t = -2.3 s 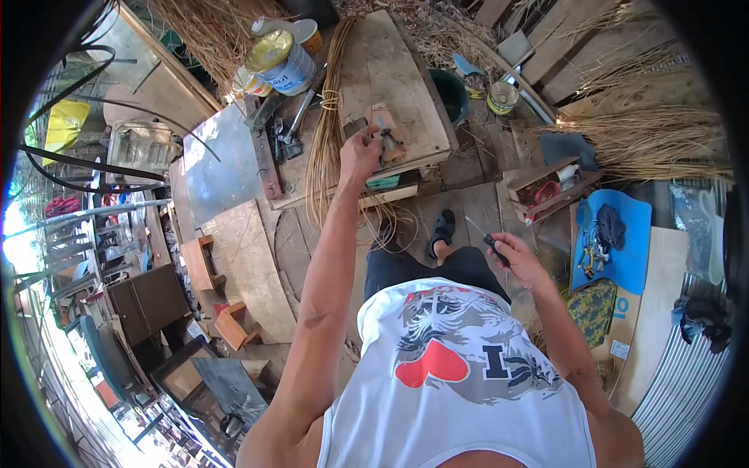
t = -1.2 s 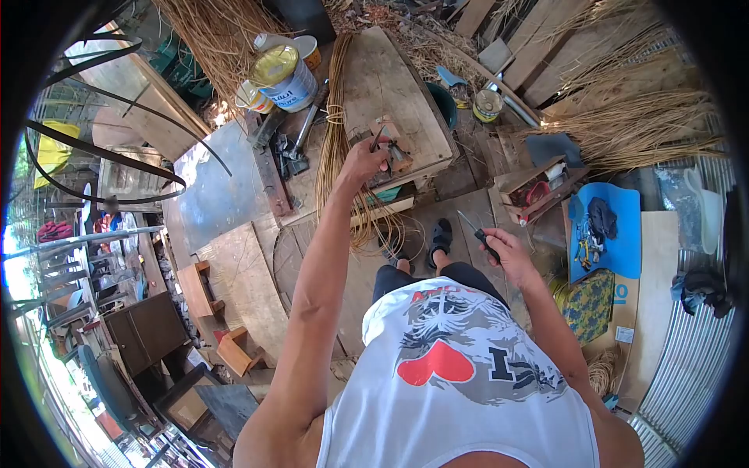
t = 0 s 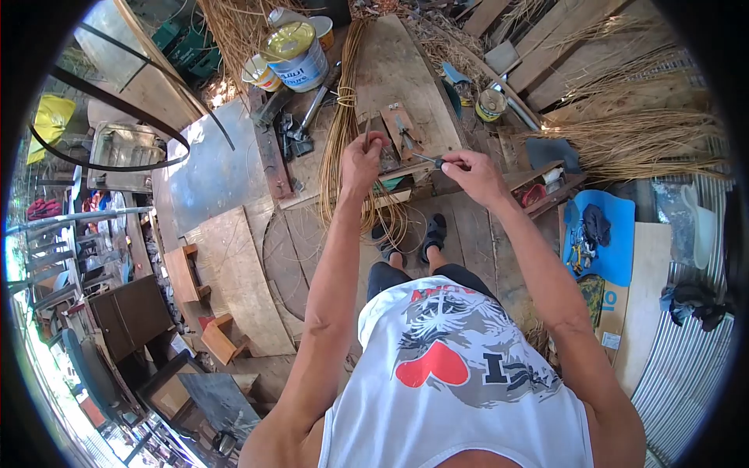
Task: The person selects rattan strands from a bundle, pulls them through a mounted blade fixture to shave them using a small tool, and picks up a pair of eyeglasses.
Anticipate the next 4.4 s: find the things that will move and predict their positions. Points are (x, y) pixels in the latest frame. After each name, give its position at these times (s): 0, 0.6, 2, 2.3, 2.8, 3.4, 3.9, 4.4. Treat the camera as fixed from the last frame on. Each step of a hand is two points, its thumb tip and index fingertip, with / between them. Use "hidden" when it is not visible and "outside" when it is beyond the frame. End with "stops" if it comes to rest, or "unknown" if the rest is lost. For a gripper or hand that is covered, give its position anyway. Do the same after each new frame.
black-handled screwdriver: (440, 163) (422, 130) (418, 114) (412, 113) (409, 108) (407, 107) (409, 116) (405, 119)
short thin rattan strand: (367, 129) (381, 130) (370, 128) (374, 131) (368, 129) (383, 121) (387, 131) (387, 135)
left hand: (381, 141)/(381, 139) (394, 145)/(393, 133) (386, 151)/(369, 139) (383, 147)/(372, 137) (373, 147)/(363, 137) (402, 138)/(390, 137) (416, 152)/(397, 142) (417, 154)/(396, 139)
right hand: (448, 165)/(448, 160) (426, 129)/(431, 125) (425, 107)/(424, 104) (418, 102)/(415, 100) (414, 98)/(410, 96) (415, 96)/(414, 92) (417, 104)/(413, 102) (412, 107)/(409, 105)

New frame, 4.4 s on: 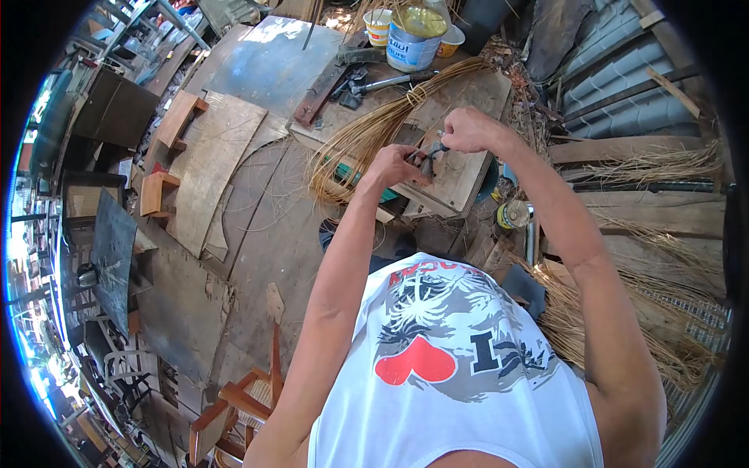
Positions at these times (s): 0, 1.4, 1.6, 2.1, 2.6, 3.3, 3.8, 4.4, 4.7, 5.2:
left hand: (425, 181)/(421, 158) (418, 167)/(422, 157) (419, 164)/(423, 155) (421, 165)/(430, 152) (423, 165)/(429, 151) (425, 165)/(426, 152) (425, 164)/(425, 158) (422, 163)/(423, 156) (421, 164)/(423, 158) (416, 162)/(423, 158)
right hand: (456, 141)/(455, 140) (439, 146)/(439, 142) (440, 145)/(439, 142) (442, 146)/(442, 142) (444, 143)/(447, 139) (444, 145)/(449, 138) (443, 145)/(450, 140) (440, 143)/(443, 141) (442, 144)/(443, 142) (445, 145)/(446, 141)

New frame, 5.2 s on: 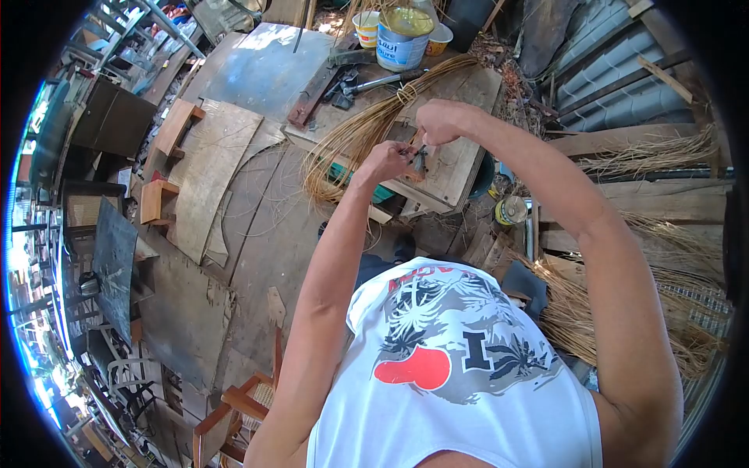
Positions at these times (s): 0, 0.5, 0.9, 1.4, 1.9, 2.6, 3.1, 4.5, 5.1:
right hand: (435, 139)/(436, 135) (434, 139)/(436, 135) (432, 139)/(429, 138) (429, 145)/(428, 138) (437, 149)/(435, 145) (436, 149)/(437, 144) (430, 144)/(431, 143) (435, 150)/(428, 144) (426, 146)/(427, 148)

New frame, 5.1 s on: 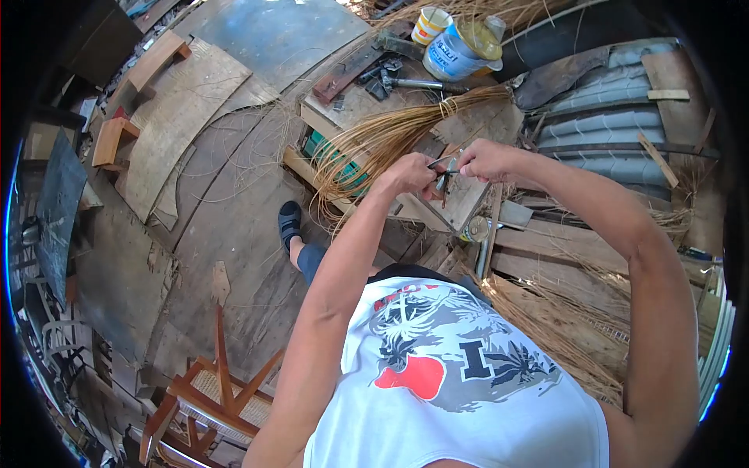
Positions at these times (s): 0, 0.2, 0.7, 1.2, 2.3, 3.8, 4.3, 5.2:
black-handled screwdriver: (459, 171) (451, 171) (468, 173) (454, 171) (448, 170) (464, 173) (469, 174) (480, 189)
right hand: (465, 173)/(461, 173) (466, 177)/(464, 173) (470, 175)/(465, 176) (468, 179)/(462, 172) (468, 183)/(460, 171) (477, 182)/(473, 169) (482, 184)/(483, 179) (479, 192)/(478, 193)

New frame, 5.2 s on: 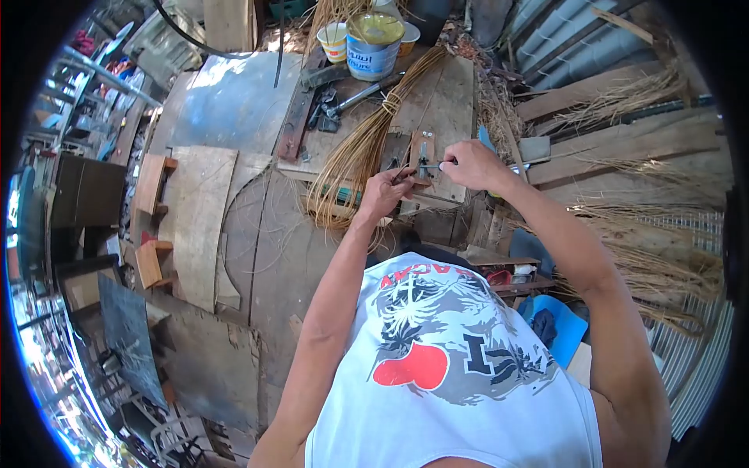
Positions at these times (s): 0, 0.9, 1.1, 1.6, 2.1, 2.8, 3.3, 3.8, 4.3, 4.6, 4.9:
black-handled screwdriver: (448, 163) (440, 171) (440, 170) (423, 163) (417, 166) (414, 166) (409, 170) (423, 170) (417, 179) (426, 172) (423, 169)
right hand: (447, 167)/(450, 166) (442, 172)/(447, 171) (442, 171)/(446, 169) (438, 164)/(437, 162) (430, 168)/(427, 167) (426, 168)/(426, 170) (428, 180)/(431, 175) (425, 170)/(427, 173) (430, 189)/(429, 173) (426, 169)/(429, 169) (428, 171)/(433, 172)

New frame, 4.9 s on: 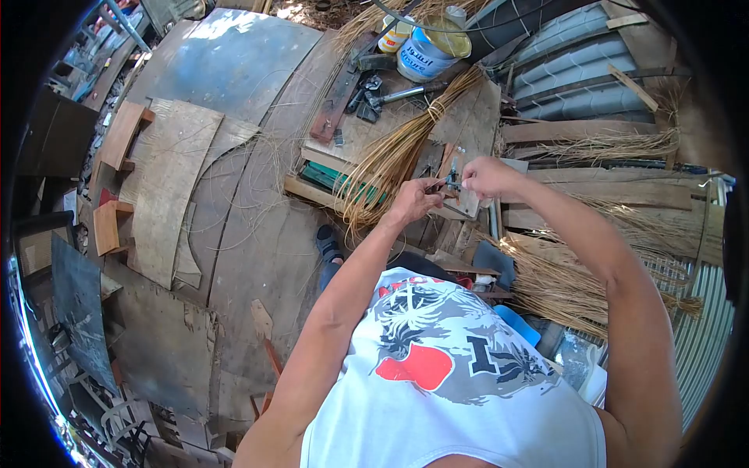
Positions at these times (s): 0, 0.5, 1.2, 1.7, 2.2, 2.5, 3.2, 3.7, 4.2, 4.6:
black-handled screwdriver: (462, 185) (458, 184) (461, 184) (450, 189) (500, 198) (455, 220) (439, 197) (436, 193) stops
short thin rattan strand: (435, 185) (435, 184) (438, 182) (439, 169) (440, 156) (458, 148) (451, 160) stops
left hand: (443, 196)/(441, 184) (444, 196)/(442, 185) (443, 195)/(438, 190) (442, 193)/(435, 194) (446, 174)/(442, 175) (460, 163)/(453, 161) (452, 176)/(454, 171) (456, 180)/(453, 172) stops
right hand: (468, 188)/(470, 190) (467, 187)/(468, 182) (472, 188)/(472, 184) (467, 197)/(467, 192) (497, 206)/(494, 203) (451, 220)/(451, 227) (438, 199)/(443, 200) (429, 198)/(440, 198) stops

